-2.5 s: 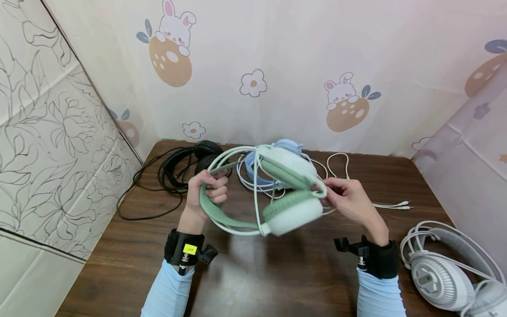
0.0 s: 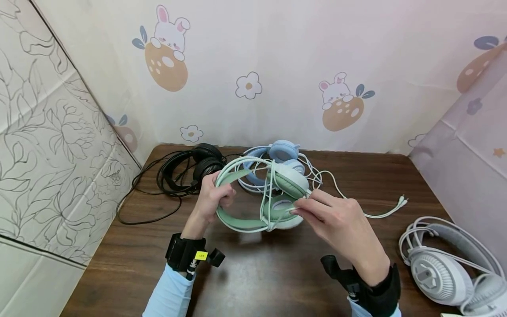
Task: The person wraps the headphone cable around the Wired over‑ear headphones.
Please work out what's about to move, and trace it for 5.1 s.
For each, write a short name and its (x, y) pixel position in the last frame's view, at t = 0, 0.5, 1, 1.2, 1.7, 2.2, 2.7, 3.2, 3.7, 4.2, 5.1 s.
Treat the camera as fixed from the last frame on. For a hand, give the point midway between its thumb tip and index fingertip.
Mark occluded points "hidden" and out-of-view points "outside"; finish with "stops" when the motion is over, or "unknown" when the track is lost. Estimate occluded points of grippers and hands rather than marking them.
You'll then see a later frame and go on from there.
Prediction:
mint green wired headphones: (265, 194) (275, 227) (280, 240) (275, 233) (268, 202) (259, 178) (253, 165) (247, 166) (240, 168) (263, 188) (274, 225)
left hand: (236, 188) (251, 208) (247, 215) (238, 204) (218, 190) (212, 182) (207, 181) (204, 179) (206, 179) (229, 186) (252, 211)
right hand: (304, 212) (312, 211) (321, 200) (332, 192) (334, 189) (326, 194) (296, 217) (289, 229) (290, 229) (293, 219) (305, 223)

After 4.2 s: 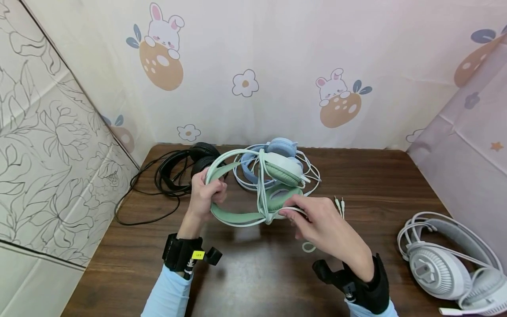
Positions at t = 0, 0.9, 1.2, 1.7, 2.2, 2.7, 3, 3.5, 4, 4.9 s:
mint green wired headphones: (260, 187) (271, 224) (273, 239) (271, 237) (273, 214) (267, 196) (258, 179) (245, 161) (242, 163) (242, 167)
left hand: (226, 185) (250, 209) (247, 220) (237, 216) (225, 196) (214, 189) (206, 182) (198, 180) (197, 181) (203, 180)
right hand: (290, 218) (302, 221) (308, 221) (319, 205) (330, 194) (333, 191) (333, 185) (309, 208) (292, 230) (295, 236)

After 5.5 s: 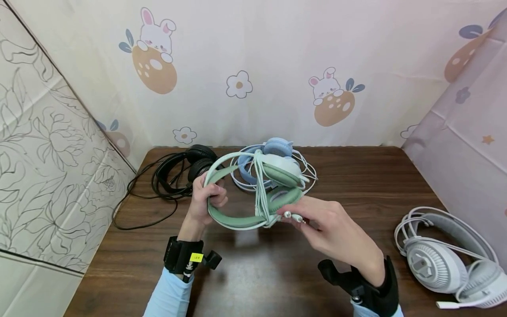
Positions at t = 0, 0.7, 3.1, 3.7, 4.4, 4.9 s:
mint green wired headphones: (258, 189) (269, 223) (380, 181) stops
light blue wired headphones: (271, 153) (271, 153) (271, 153) (270, 177) (269, 215) (238, 213)
left hand: (225, 190) (242, 207) (203, 229) (209, 231) (243, 197) (203, 207)
right hand: (293, 218) (296, 200) unknown

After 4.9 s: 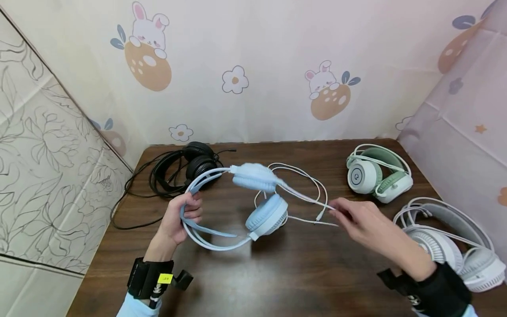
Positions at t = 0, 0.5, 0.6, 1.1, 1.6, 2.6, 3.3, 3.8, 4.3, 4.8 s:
light blue wired headphones: (240, 206) (267, 226) (268, 229) (271, 240) (242, 175) (249, 204) (254, 226) (264, 246) (244, 187) (232, 172)
left hand: (202, 204) (231, 213) (235, 218) (230, 226) (204, 195) (217, 201) (224, 217) (227, 228) (204, 199) (197, 190)
right hand: (336, 213) (298, 212) (291, 212) (282, 192) (299, 195) (294, 209) (296, 199) (280, 194) (298, 184) (286, 218)

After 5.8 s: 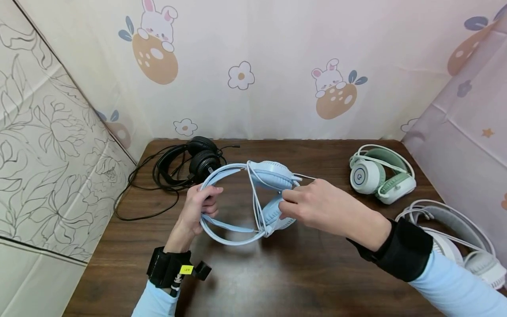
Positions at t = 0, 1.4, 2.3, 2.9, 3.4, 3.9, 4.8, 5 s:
light blue wired headphones: (252, 202) (246, 202) (239, 188) (235, 196) (247, 215) (262, 233) (270, 237) (265, 227)
left hand: (219, 196) (200, 203) (198, 197) (197, 200) (209, 209) (226, 219) (226, 226) (221, 223)
right hand: (300, 209) (300, 175) (285, 242) (296, 236) (294, 227) (284, 224) (287, 193) (290, 185)

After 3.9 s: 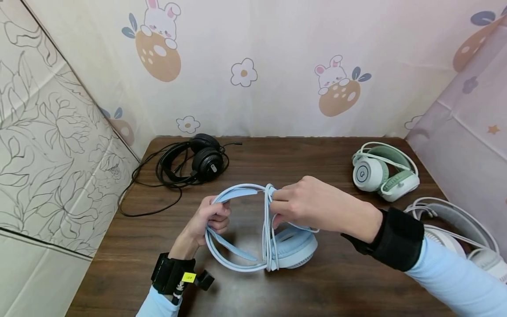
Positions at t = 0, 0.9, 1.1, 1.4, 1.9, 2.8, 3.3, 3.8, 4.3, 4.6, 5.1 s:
light blue wired headphones: (265, 229) (272, 233) (267, 223) (259, 211) (251, 196) (245, 192) (244, 196) (249, 210) (251, 214) stops
left hand: (229, 215) (229, 222) (224, 219) (210, 213) (206, 205) (204, 201) (204, 201) (210, 209) (215, 213) stops
right hand: (286, 221) (290, 190) (293, 182) (302, 176) (305, 195) (283, 240) (291, 244) (288, 242) (280, 235) (273, 221) (275, 234)

